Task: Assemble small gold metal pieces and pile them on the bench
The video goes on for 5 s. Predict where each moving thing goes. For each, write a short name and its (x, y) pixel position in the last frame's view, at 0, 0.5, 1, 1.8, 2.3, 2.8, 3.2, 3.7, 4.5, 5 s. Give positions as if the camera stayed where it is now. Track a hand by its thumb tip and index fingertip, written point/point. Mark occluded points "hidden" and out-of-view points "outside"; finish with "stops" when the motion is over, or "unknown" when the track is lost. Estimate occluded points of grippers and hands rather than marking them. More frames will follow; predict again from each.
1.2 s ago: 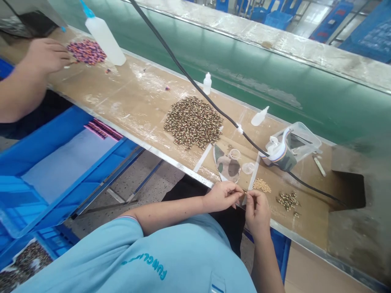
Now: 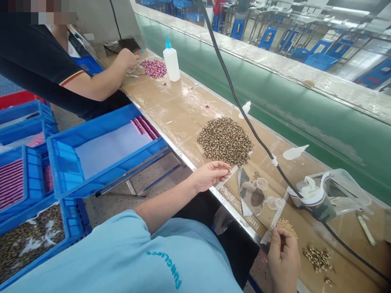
left hand: (230, 173)/(227, 169) (250, 196)/(248, 191) (254, 203)/(255, 196) (256, 202)/(255, 201) (257, 203)/(255, 200) (259, 205)/(253, 202) (262, 215)/(255, 209) stops
right hand: (274, 232)/(273, 232) (277, 230)/(275, 233) (280, 226)/(277, 229) (286, 205)/(285, 209) (283, 206)/(280, 209) (286, 215)/(284, 216) (266, 220)/(264, 222) (263, 218)/(261, 222) (263, 220)/(258, 220) (261, 228)/(258, 216)

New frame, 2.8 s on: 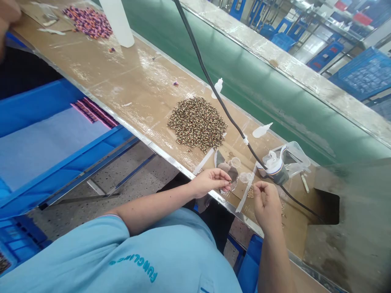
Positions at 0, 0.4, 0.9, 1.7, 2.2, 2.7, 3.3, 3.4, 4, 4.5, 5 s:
small gold metal piece: hidden (234, 191) (233, 190) (232, 191) (234, 191) (233, 196) (231, 199) (232, 199) hidden hidden hidden
left hand: (233, 183)/(229, 181) (236, 191)/(230, 186) (236, 192)/(230, 187) (236, 194)/(228, 188) (236, 193)/(229, 189) (229, 198)/(230, 197) (228, 200)/(228, 200) (228, 201)/(228, 201) (232, 200)/(233, 200) stops
right hand: (255, 186)/(253, 188) (239, 194)/(238, 196) (237, 193)/(235, 196) (237, 195)/(233, 195) (236, 201)/(233, 192) (235, 202)/(234, 197) (236, 205)/(233, 203) (236, 205)/(233, 203) (271, 212)/(268, 214) (267, 208)/(265, 209) (259, 201)/(256, 202)

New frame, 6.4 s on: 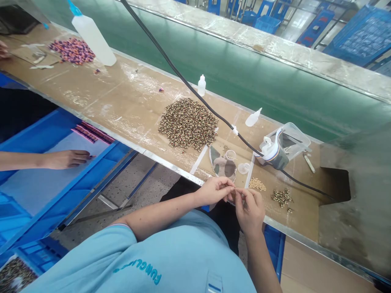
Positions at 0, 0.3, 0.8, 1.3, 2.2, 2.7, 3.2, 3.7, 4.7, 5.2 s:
left hand: (238, 189)/(235, 191) (238, 190)/(233, 192) (237, 190)/(232, 193) (234, 190)/(234, 191) (181, 155)/(184, 156) (181, 152)/(184, 152) (188, 154)/(188, 152) (218, 172)/(215, 170) (228, 178)/(224, 177) (228, 180)/(224, 178)
right hand: (238, 193)/(236, 190) (238, 193)/(236, 191) (239, 192)/(236, 191) (240, 190)/(239, 191) (253, 176)/(252, 178) (248, 168)/(249, 171) (250, 169)/(248, 170) (251, 168)/(251, 170) (231, 180)/(230, 183) (231, 182)/(229, 183)

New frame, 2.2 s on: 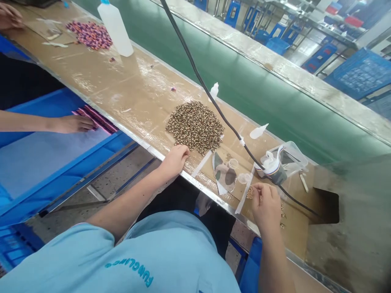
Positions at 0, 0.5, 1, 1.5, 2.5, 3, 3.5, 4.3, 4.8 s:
small gold metal piece: hidden hidden hidden hidden (228, 188) (228, 187) (228, 188) (229, 197) (236, 199)
left hand: (185, 156)/(188, 157) (185, 153)/(188, 154) (193, 157)/(193, 154) (221, 179)/(218, 176) (230, 187)/(225, 184) (231, 188)/(225, 185) (232, 190)/(225, 187) (226, 196)/(227, 197) (230, 202)/(231, 198)
right hand: (253, 187)/(251, 189) (249, 179)/(249, 182) (251, 180)/(248, 181) (252, 179)/(252, 181) (231, 189)/(230, 191) (231, 191)/(229, 191) (230, 198)/(229, 189) (232, 202)/(230, 198) (240, 205)/(237, 205)

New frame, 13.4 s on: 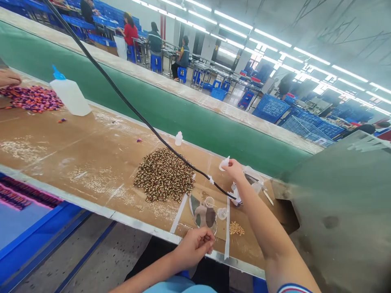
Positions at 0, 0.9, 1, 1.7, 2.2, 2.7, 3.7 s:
left hand: (215, 243)/(213, 244) (218, 243)/(214, 242) (218, 244)/(214, 242) (220, 243)/(214, 240) (218, 243)/(214, 240) (218, 243)/(215, 241) (229, 243)/(224, 244)
right hand: (221, 163)/(223, 162) (249, 195)/(249, 196) (256, 220)/(255, 222) (239, 238)/(234, 238) (238, 236)/(233, 237) (236, 235)/(233, 236) (229, 243)/(228, 243)

